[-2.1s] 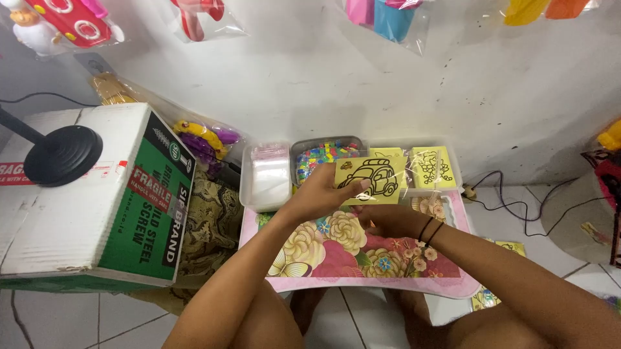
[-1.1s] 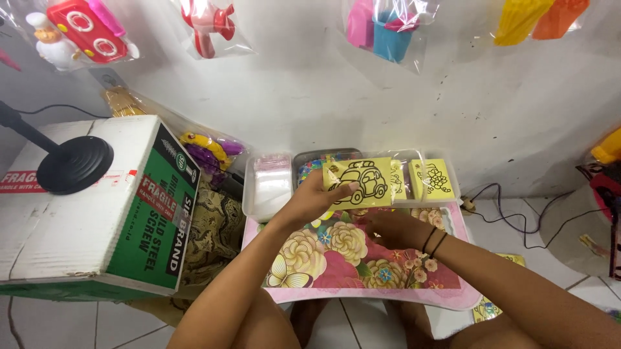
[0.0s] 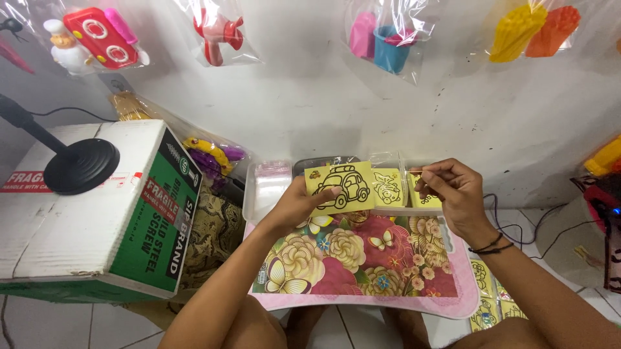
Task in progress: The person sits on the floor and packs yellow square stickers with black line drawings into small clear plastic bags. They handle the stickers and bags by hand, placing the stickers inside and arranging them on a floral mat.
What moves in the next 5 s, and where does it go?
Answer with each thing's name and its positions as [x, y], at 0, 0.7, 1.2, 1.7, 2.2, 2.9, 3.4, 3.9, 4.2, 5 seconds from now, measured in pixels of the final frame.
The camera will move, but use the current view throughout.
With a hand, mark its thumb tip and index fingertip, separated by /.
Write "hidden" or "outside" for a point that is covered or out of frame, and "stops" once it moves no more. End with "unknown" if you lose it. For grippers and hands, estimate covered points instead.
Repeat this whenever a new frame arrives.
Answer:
yellow car sticker: [341, 187] [365, 206] [359, 195] [355, 193] [353, 192] [354, 189] [352, 182] [345, 178] [317, 158] [313, 170]
clear plastic bag: [356, 183] [385, 202] [379, 194] [376, 192] [374, 192] [372, 191] [369, 185] [361, 181] [331, 153] [327, 168]
left hand: [337, 192]/[338, 186] [358, 209]/[362, 203] [359, 207]/[363, 192] [355, 209]/[359, 192] [352, 205]/[356, 189] [355, 219]/[358, 196] [345, 206]/[349, 194] [339, 196]/[341, 186] [320, 176]/[319, 168] [311, 190]/[310, 182]
right hand: [427, 173]/[425, 169] [405, 188]/[403, 180] [393, 204]/[389, 197] [391, 206]/[389, 197] [389, 207]/[382, 202] [390, 204]/[377, 200] [388, 197]/[375, 194] [384, 189]/[365, 192] [383, 176]/[368, 161] [342, 213]/[345, 199]

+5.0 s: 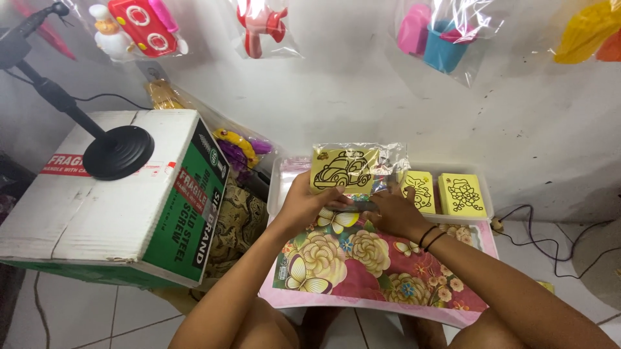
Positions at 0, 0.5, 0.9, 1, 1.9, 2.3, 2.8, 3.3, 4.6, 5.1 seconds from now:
yellow car sticker: [343, 170] [334, 174] [338, 175] [337, 175] [350, 181] [351, 180] [352, 181] [353, 181] [362, 177] [404, 194]
clear plastic bag: [359, 169] [351, 172] [353, 175] [353, 175] [366, 181] [367, 181] [368, 182] [369, 182] [379, 178] [422, 195]
left hand: [341, 190]/[340, 182] [331, 193]/[332, 182] [333, 194]/[333, 186] [333, 195]/[333, 186] [346, 201]/[347, 190] [345, 200]/[347, 189] [347, 201]/[348, 191] [348, 201]/[348, 191] [359, 196]/[357, 185] [400, 219]/[397, 206]
right hand: [366, 215]/[370, 201] [362, 210]/[369, 207] [365, 206]/[376, 201] [369, 202]/[377, 199] [394, 200]/[395, 193] [390, 206]/[394, 198] [391, 209]/[396, 201] [389, 217]/[398, 200] [435, 192]/[446, 161] [442, 198]/[453, 169]

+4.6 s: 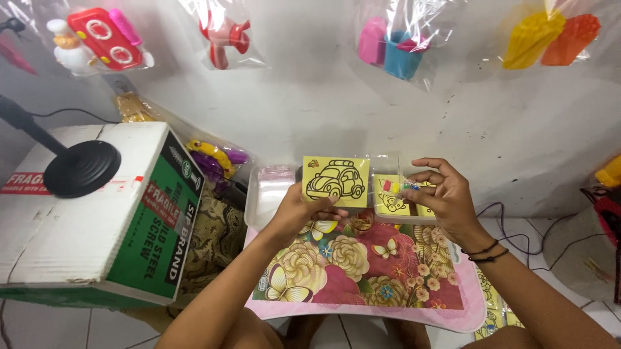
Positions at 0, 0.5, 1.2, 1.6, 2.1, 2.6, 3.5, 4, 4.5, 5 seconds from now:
yellow car sticker: [336, 181] [377, 195] [386, 216] [383, 231] [384, 236] [388, 255] [363, 200] stops
clear plastic bag: [352, 181] [394, 196] [401, 216] [399, 228] [400, 232] [401, 246] [361, 188] stops
pinch of colorful beads: [400, 187] [407, 189] [390, 207] [378, 219] [380, 225] [379, 243] [350, 210] [354, 215] [353, 219] [352, 214]
left hand: [333, 200]/[332, 189] [373, 221]/[371, 208] [382, 231]/[382, 217] [371, 222]/[370, 211] [370, 227]/[370, 214] [375, 256]/[376, 235] [369, 218]/[368, 199] [375, 222]/[372, 199] [364, 210]/[361, 200] [375, 212]/[368, 201]
right hand: [406, 192]/[415, 162] [413, 198]/[422, 169] [400, 219]/[401, 216] [391, 223]/[391, 219] [392, 224]/[393, 219] [388, 232]/[389, 231] [395, 215]/[389, 208] [393, 217]/[391, 215] [393, 217]/[388, 214] [393, 210]/[389, 208]

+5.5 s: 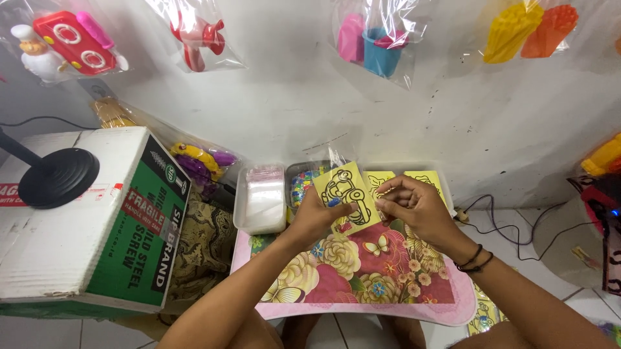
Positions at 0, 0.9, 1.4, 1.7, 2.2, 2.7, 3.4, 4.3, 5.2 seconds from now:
yellow car sticker: [347, 198] [341, 194] [336, 188] [336, 188] [339, 190] [340, 191] [339, 191] [347, 201] [350, 204]
clear plastic bag: [343, 187] [334, 183] [328, 177] [329, 178] [332, 178] [334, 181] [333, 180] [343, 189] [348, 193]
left hand: [355, 212]/[352, 192] [351, 205]/[345, 183] [344, 198]/[337, 178] [347, 198]/[339, 178] [351, 200]/[345, 180] [349, 201]/[345, 183] [350, 200]/[345, 182] [355, 210]/[355, 193] [357, 214]/[357, 196]
right hand: [381, 203]/[377, 190] [383, 208]/[377, 200] [388, 200]/[382, 189] [386, 201]/[379, 196] [384, 200]/[378, 198] [383, 210]/[375, 200] [382, 210]/[376, 199] [378, 214]/[374, 209] [377, 220]/[372, 204]

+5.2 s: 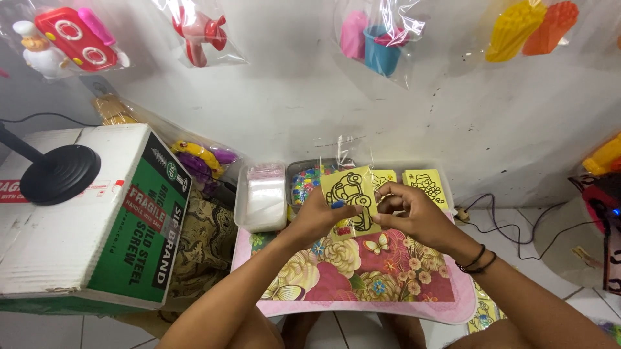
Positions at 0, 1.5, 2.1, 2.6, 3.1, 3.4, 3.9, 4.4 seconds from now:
yellow car sticker: [351, 203] [359, 217] [368, 213] [372, 210] [368, 211] [367, 207] [365, 206] [362, 216]
clear plastic bag: [349, 191] [361, 205] [368, 204] [372, 197] [368, 204] [367, 205] [365, 205] [362, 216]
pinch of colorful beads: [340, 212] [345, 225] [354, 222] [360, 222] [354, 222] [352, 214] [350, 212] [347, 224]
left hand: [358, 213]/[358, 194] [366, 229]/[367, 210] [350, 212]/[353, 200] [354, 221]/[354, 215] [340, 185]/[330, 169] [338, 189]/[344, 183] [337, 190]/[343, 184] [332, 196]/[339, 195]
right hand: [378, 219]/[374, 203] [387, 202]/[402, 146] [394, 197]/[410, 144] [393, 191]/[407, 144] [387, 196]/[390, 159] [389, 196]/[388, 166] [389, 196]/[382, 184] [387, 203]/[383, 205]

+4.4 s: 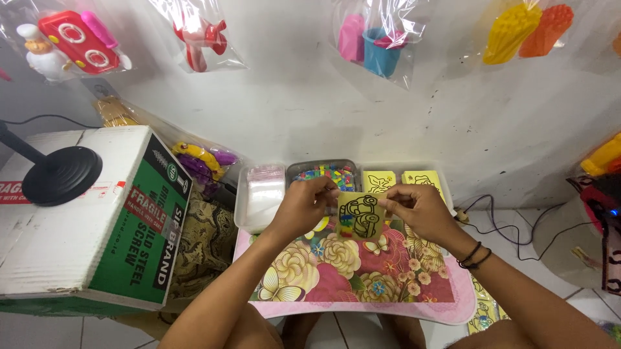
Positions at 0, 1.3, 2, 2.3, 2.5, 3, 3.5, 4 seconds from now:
yellow car sticker: [361, 215] [363, 218] [368, 215] [372, 220] [370, 226] [368, 229] [391, 221] [498, 203]
clear plastic bag: [361, 215] [363, 218] [368, 215] [372, 220] [370, 226] [368, 229] [390, 221] [497, 203]
pinch of colorful beads: [346, 223] [350, 230] [357, 227] [360, 232] [357, 238] [355, 241] [379, 233] [479, 207]
left hand: [331, 195]/[338, 194] [339, 210]/[333, 206] [337, 207]/[338, 206] [337, 202]/[340, 214] [342, 203]/[340, 204] [333, 208]/[333, 211] [332, 213]/[335, 213] [348, 260]/[344, 256]
right hand: [386, 202]/[382, 204] [386, 207]/[380, 191] [392, 204]/[387, 190] [391, 205]/[388, 194] [391, 211]/[387, 200] [392, 215]/[387, 206] [411, 207]/[409, 199] [523, 195]/[527, 185]

